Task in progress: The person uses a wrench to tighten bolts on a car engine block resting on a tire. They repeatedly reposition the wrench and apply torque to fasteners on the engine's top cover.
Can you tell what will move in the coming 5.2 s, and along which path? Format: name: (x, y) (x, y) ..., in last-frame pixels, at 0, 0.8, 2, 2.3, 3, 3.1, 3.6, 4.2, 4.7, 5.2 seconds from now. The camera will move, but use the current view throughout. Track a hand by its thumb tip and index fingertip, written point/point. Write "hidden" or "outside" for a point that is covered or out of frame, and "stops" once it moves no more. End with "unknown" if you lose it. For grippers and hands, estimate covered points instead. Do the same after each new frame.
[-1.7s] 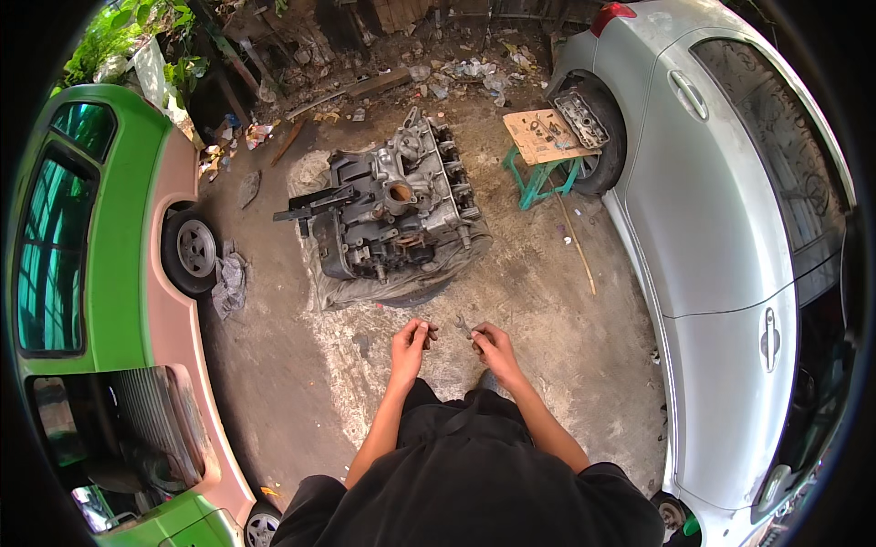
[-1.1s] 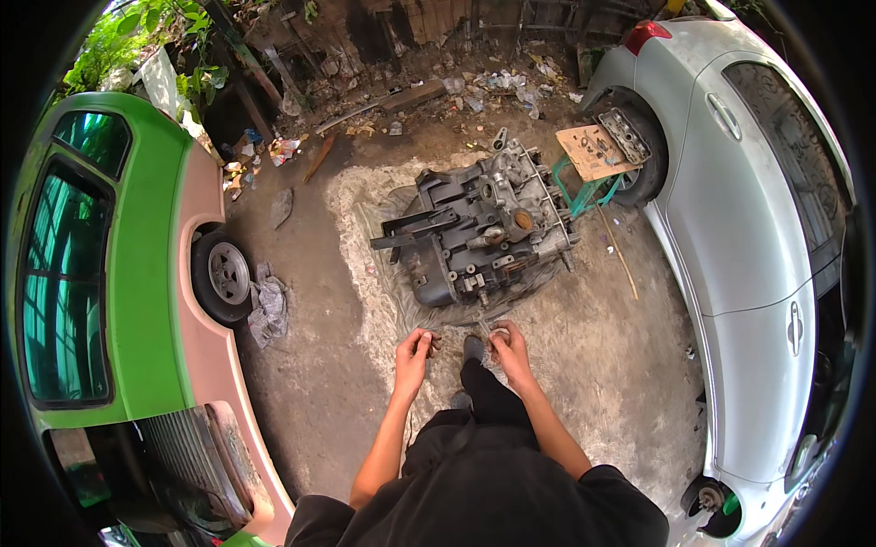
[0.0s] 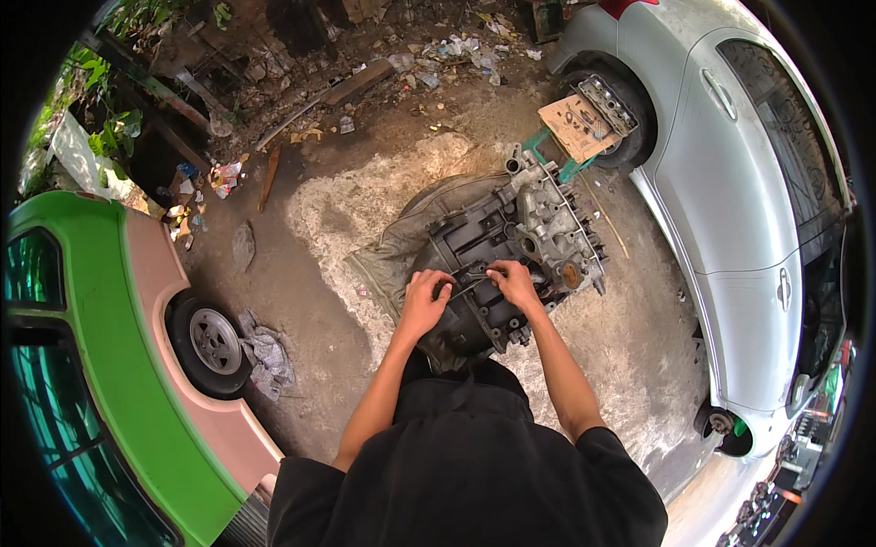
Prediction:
metal wrench: (469, 286) (481, 276) (489, 242) (472, 235) (474, 270) (470, 267) (484, 269) (486, 280) stops
left hand: (449, 288)/(449, 283) (464, 285)/(466, 264) (457, 291)/(461, 269) (456, 292)/(459, 274) (437, 314)/(431, 298) (436, 310)/(432, 297) (434, 307)/(434, 293) (430, 305)/(432, 290) (427, 298)/(431, 285) (428, 298)/(430, 286)
right hand: (489, 272)/(491, 270) (502, 268)/(498, 266) (488, 228)/(477, 227) (477, 218)/(467, 222) (476, 245)/(475, 244) (469, 244)/(468, 240) (488, 254)/(492, 250) (509, 274)/(508, 275) stops

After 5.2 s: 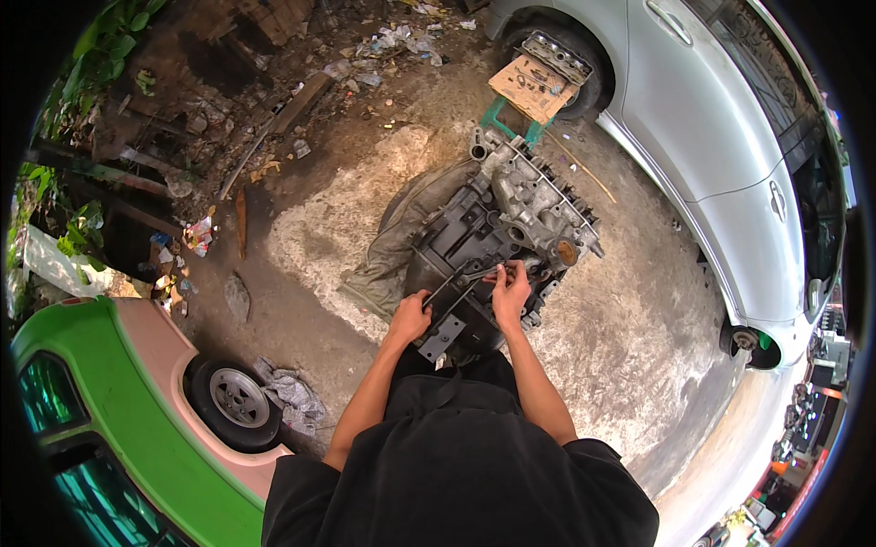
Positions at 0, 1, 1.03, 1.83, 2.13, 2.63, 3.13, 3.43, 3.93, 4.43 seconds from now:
metal wrench: (480, 275) (483, 263) (482, 263) (474, 257) (474, 257) (475, 258) (465, 272) (476, 274) stops
right hand: (501, 265)/(501, 267) (491, 251)/(492, 248) (491, 251)/(492, 248) (477, 243)/(479, 240) (478, 244)/(479, 241) (478, 246)/(479, 242) (465, 271)/(468, 269) (487, 268)/(489, 268) (481, 270)/(482, 269) (469, 278)/(476, 276)

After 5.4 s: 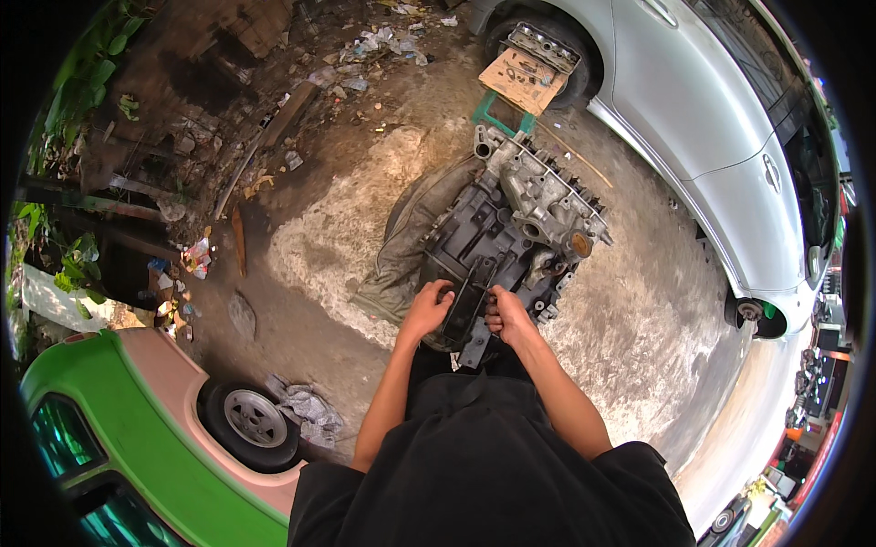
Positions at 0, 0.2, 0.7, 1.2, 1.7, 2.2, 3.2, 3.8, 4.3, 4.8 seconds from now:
metal wrench: (489, 294) (484, 295) (481, 292) (471, 287) (458, 298) (453, 303) (475, 308) (479, 301) stops
left hand: (452, 293)/(450, 284) (451, 294)/(450, 285) (438, 294)/(437, 285) (444, 296)/(443, 287) (467, 320)/(452, 299) (454, 320)/(450, 302) (447, 310)/(443, 296) (446, 312)/(443, 297) stops
right hand: (493, 285)/(494, 300) (487, 294)/(489, 307) (479, 289)/(484, 306) (471, 294)/(475, 299) (466, 276)/(477, 291) (461, 282)/(471, 285) (474, 310)/(472, 297) (478, 309)/(483, 309) stops

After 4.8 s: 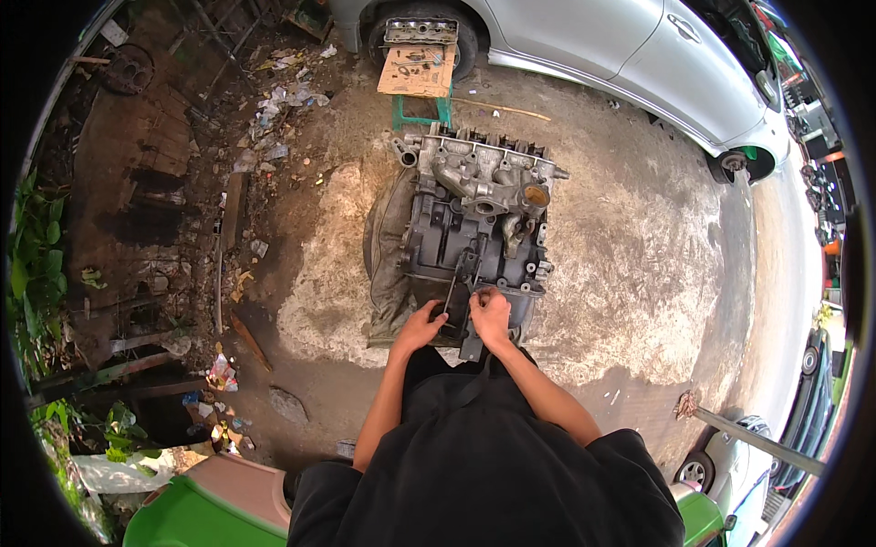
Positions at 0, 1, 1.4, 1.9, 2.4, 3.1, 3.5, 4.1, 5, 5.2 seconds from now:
left hand: (446, 315)/(439, 303) (428, 285)/(434, 262) (419, 288)/(429, 250) stops
right hand: (473, 295)/(477, 297) (467, 298)/(471, 301) (466, 299)/(466, 297) (462, 302)/(455, 311) (462, 302)/(462, 308) (464, 300)/(459, 311) (466, 302)/(470, 310) (477, 295)/(482, 297) (476, 296)/(476, 299) (474, 294)/(483, 295)

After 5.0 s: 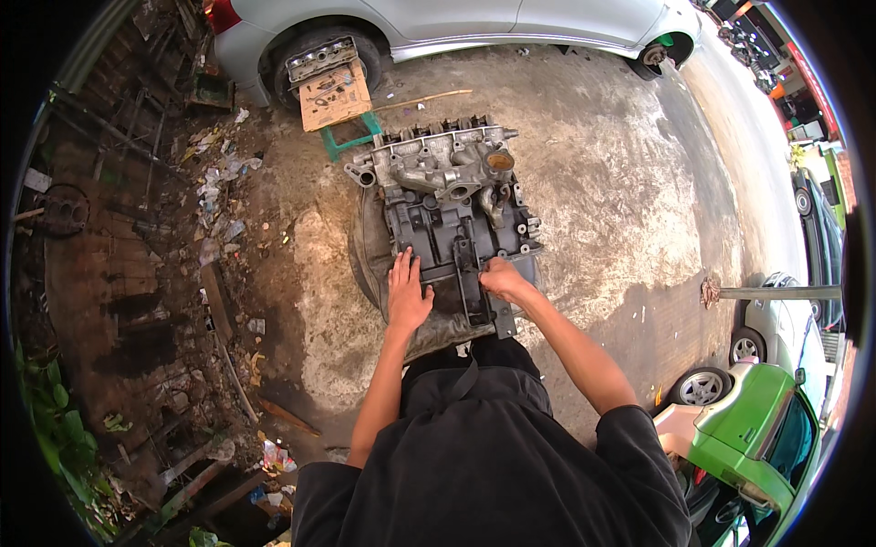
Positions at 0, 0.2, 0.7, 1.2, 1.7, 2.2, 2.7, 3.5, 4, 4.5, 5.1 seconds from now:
metal wrench: (482, 271) (478, 270) (475, 273) (480, 274) (482, 281) (481, 281) (478, 273) (465, 273) (460, 281) (462, 280) (469, 284)
right hand: (482, 278)/(483, 281) (480, 277)/(488, 274) (480, 269)/(475, 276) (482, 278)/(478, 282) (481, 275)/(480, 283) (481, 275)/(478, 283) (478, 275)/(479, 285) (461, 296)/(465, 289) (462, 274)/(459, 283) (465, 276)/(462, 275) (461, 289)/(464, 294)

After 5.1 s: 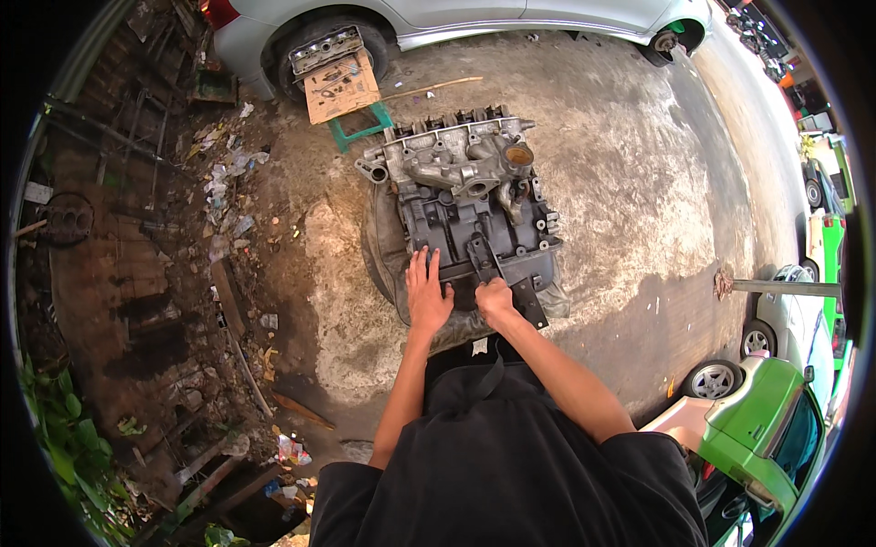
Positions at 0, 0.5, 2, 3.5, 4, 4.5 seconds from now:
metal wrench: (486, 280) (498, 268) (494, 279) (493, 276) (491, 260) (480, 270)
right hand: (478, 285)/(481, 290) (499, 276)/(505, 278) (493, 277)/(490, 278) (493, 274)/(491, 274) (496, 272)/(493, 271) (474, 287)/(484, 270)

